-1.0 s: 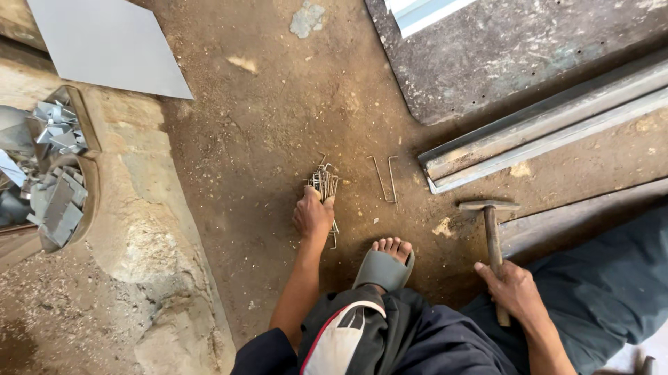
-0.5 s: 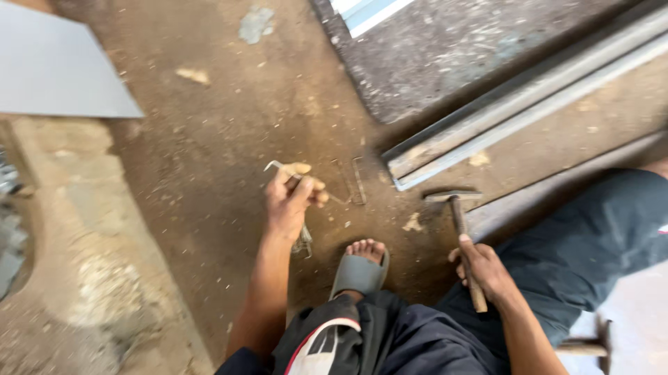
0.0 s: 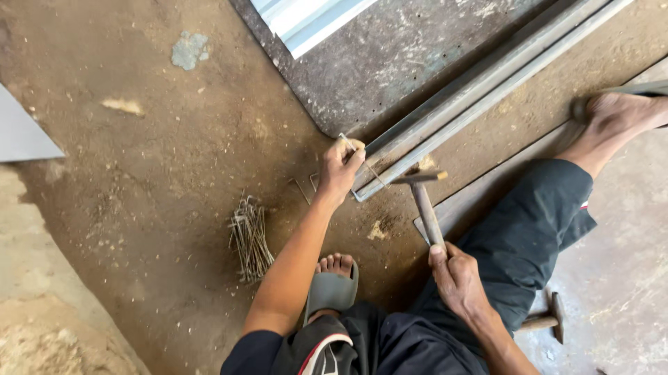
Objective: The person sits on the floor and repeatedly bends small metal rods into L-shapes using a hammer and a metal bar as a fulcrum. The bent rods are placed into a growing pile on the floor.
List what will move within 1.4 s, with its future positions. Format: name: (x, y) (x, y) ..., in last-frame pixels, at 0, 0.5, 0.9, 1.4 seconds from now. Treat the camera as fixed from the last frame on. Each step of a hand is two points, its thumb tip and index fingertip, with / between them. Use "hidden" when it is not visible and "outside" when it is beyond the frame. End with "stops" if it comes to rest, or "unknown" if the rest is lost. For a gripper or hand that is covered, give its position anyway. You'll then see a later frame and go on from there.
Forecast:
wooden-handled hammer: (428, 217) (477, 221) (438, 208) (412, 203)
right hand: (434, 249)/(434, 267) (449, 264)/(448, 266) (438, 235)/(435, 252) (423, 232)/(429, 245)

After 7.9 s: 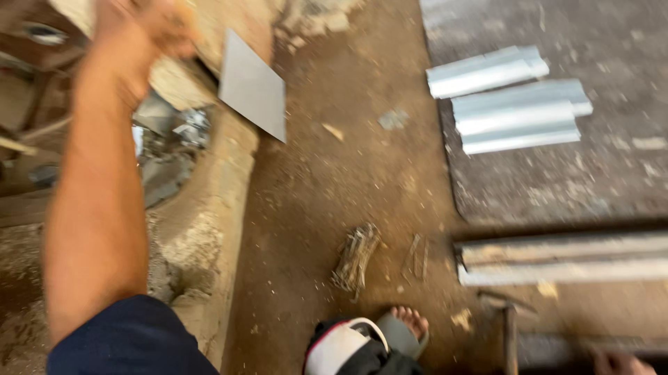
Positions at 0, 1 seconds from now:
left hand: (187, 17)/(173, 16) (359, 257)/(355, 254)
right hand: (580, 337)/(595, 356) (587, 361)/outside

